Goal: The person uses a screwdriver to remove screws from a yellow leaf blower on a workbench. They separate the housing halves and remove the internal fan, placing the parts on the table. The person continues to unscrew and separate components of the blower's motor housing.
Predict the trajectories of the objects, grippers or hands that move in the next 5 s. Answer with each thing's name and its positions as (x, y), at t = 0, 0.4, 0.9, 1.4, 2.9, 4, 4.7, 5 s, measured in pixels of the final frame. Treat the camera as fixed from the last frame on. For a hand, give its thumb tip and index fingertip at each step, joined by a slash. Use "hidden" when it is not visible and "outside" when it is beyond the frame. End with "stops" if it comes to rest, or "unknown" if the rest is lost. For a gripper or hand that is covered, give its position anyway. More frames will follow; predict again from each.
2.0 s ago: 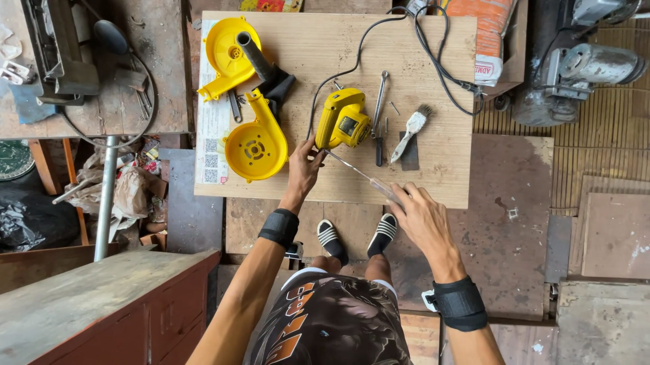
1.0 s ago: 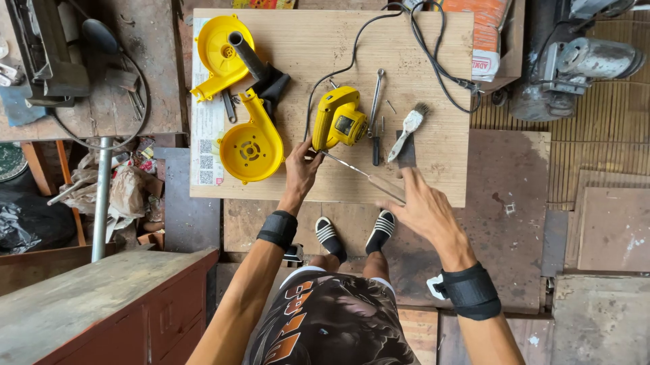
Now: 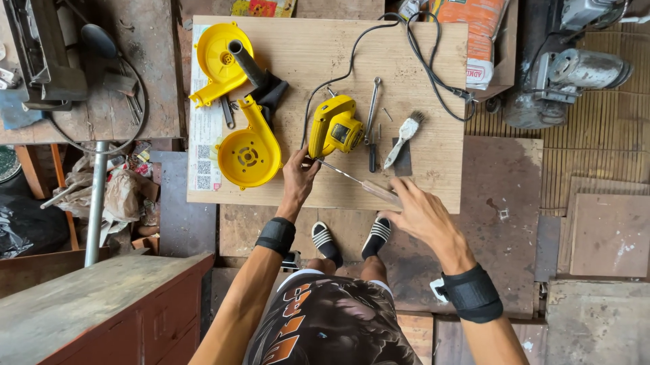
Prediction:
long screwdriver with wooden handle: (362, 184) (362, 185) (364, 188) (362, 186) (361, 197) (371, 191) stops
left hand: (319, 163)/(311, 143) (319, 162)/(311, 143) (331, 139)/(316, 150) (326, 126)/(330, 122) (330, 125)/(325, 134) (328, 130)/(326, 140) stops
right hand: (383, 213)/(391, 181) (382, 206)/(387, 203) (391, 212)/(395, 192) (387, 211)/(389, 194) (383, 216)/(393, 210) (397, 205)/(406, 207) (396, 212)/(399, 194) (395, 215)/(393, 195)

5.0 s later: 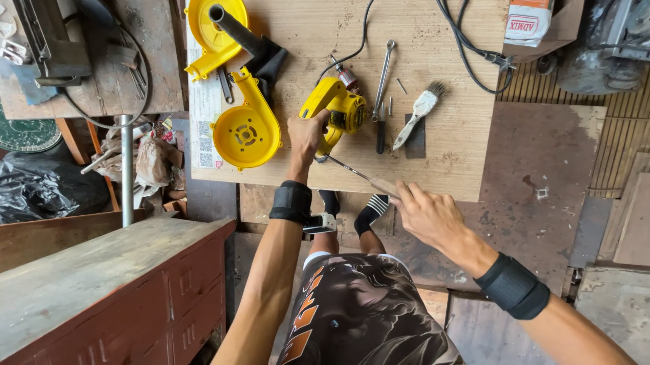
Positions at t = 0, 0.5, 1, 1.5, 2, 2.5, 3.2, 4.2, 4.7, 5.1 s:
right hand: (398, 205)/(400, 182) (407, 200)/(408, 183) (400, 201)/(413, 188) (397, 195)/(404, 197) (392, 202)/(396, 199) (398, 197)/(400, 179) (396, 193)/(394, 178) (389, 191)/(401, 206) (396, 194)/(403, 179) (405, 175)/(415, 200)

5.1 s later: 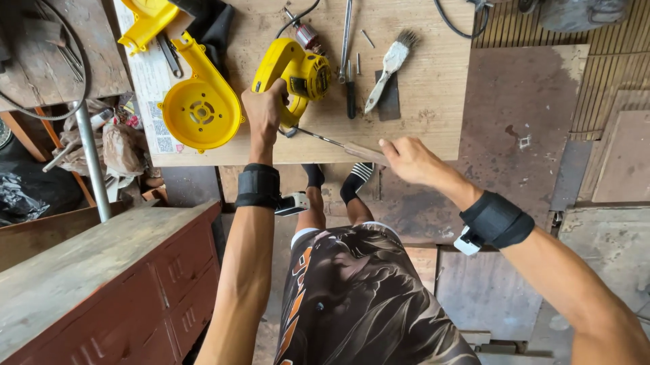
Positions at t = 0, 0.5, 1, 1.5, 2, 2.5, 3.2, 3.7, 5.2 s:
right hand: (382, 143)/(395, 168) (376, 157)/(376, 137) (375, 167)/(367, 149) (367, 163)/(368, 162) (371, 163)/(369, 144) (377, 164)/(370, 149) (383, 160)/(370, 146) (366, 159)/(372, 155) (364, 163)/(363, 155)

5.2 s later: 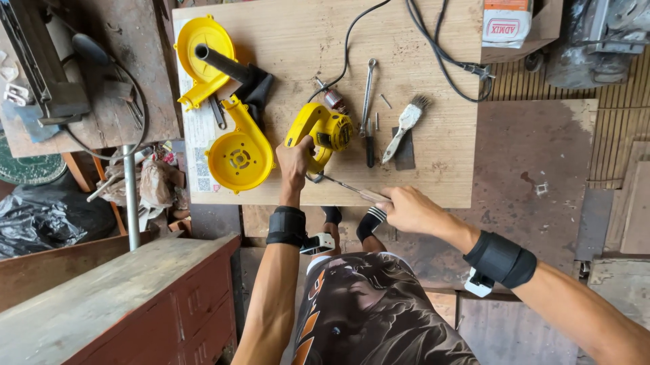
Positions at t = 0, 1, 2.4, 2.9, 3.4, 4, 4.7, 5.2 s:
long screwdriver with wooden handle: (360, 193) (409, 179) (424, 174) (410, 170) (427, 201) (439, 224) (332, 168) (362, 181)
yellow blower motor body with handle: (318, 133) (315, 148) (315, 157) stops
yellow housing half with vent holes: (240, 154) (240, 154) (240, 154) (258, 173) (268, 159) (294, 101) (268, 102) (268, 102)
left hand: (308, 139)/(310, 145) (316, 144)/(306, 133) (263, 113)/(263, 116) (268, 155)/(263, 155) (276, 147)/(270, 143) (299, 102)/(289, 89) (244, 96)/(253, 78) (279, 130)/(286, 115)
right hand: (380, 205)/(380, 197) (428, 202)/(439, 181) (432, 210)/(454, 195) (419, 202)/(438, 184) (436, 237)/(453, 220) (443, 261)/(463, 244) (348, 201)/(360, 173) (391, 214)/(396, 184)

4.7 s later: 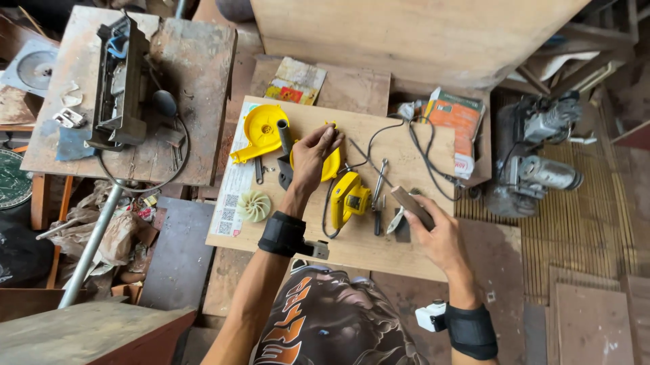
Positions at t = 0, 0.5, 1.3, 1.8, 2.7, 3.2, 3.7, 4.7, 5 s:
long screwdriver with wooden handle: (395, 190) (415, 203) (409, 251) (407, 247) (387, 237) stops
left hand: (330, 132)/(334, 124) (347, 161)/(349, 155) (353, 224)/(350, 221) (348, 222)/(344, 220) (338, 219)/(339, 218) (336, 229)/(321, 235) (339, 218)/(327, 210) (339, 218)/(333, 219) (339, 218)/(332, 222)
right hand: (407, 213)/(414, 196) (435, 229)/(439, 208) (429, 269)/(427, 255) (424, 264)/(423, 250) (404, 252)/(405, 240) stops

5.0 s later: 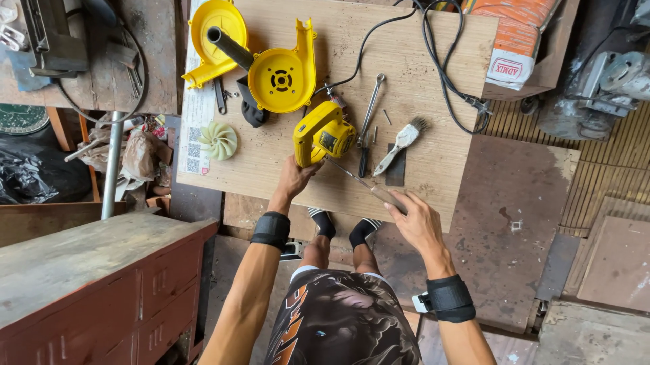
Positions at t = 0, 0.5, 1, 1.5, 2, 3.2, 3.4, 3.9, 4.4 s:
yellow blower motor body with handle: (324, 133) (336, 144) (338, 143) (332, 146) (334, 145) (317, 131) stops
left hand: (323, 162)/(318, 164) (326, 164)/(319, 150) (325, 172)/(321, 151) (327, 173)/(318, 157) (330, 169)/(318, 164) (325, 161)/(318, 152) stops

